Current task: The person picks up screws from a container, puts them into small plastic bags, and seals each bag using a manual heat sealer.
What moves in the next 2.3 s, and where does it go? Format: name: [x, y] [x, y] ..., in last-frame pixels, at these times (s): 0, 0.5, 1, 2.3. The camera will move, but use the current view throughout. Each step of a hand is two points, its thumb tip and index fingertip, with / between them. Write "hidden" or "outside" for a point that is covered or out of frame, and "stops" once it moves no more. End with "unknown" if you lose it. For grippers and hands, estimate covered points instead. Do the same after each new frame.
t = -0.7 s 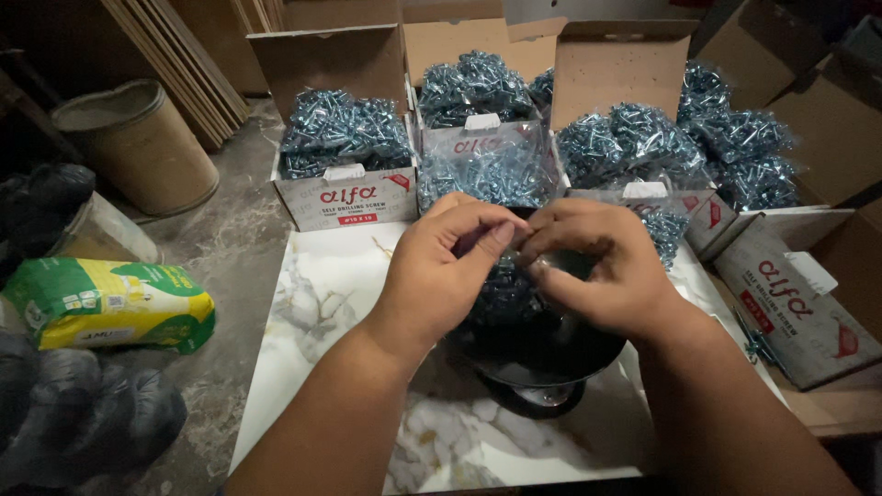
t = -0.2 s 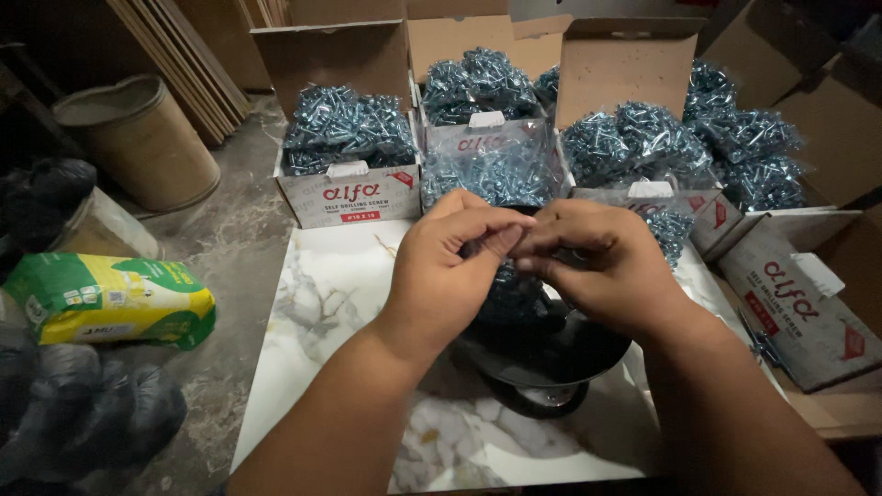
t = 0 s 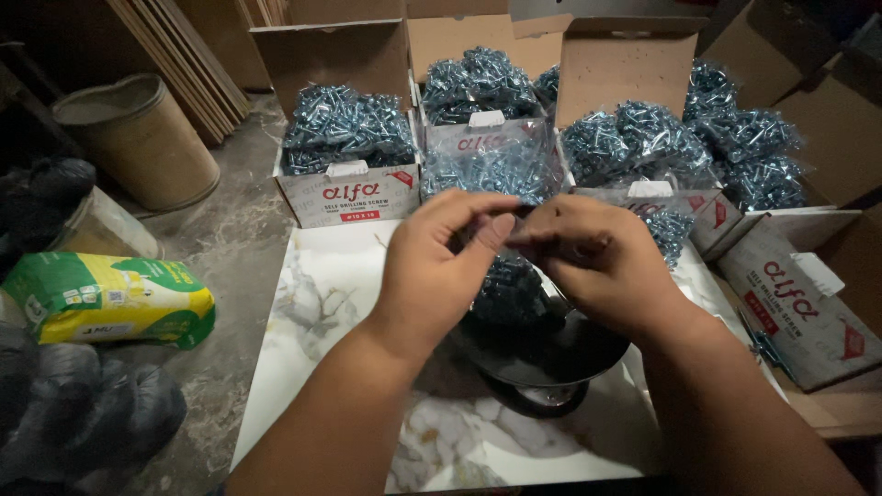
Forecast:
left hand: [503, 212]/[514, 206] [511, 253]/[512, 251] [501, 253]/[515, 244] [489, 255]/[499, 253]
right hand: [527, 255]/[517, 255] [522, 244]/[518, 228] [523, 261]/[533, 224] [525, 260]/[529, 239]

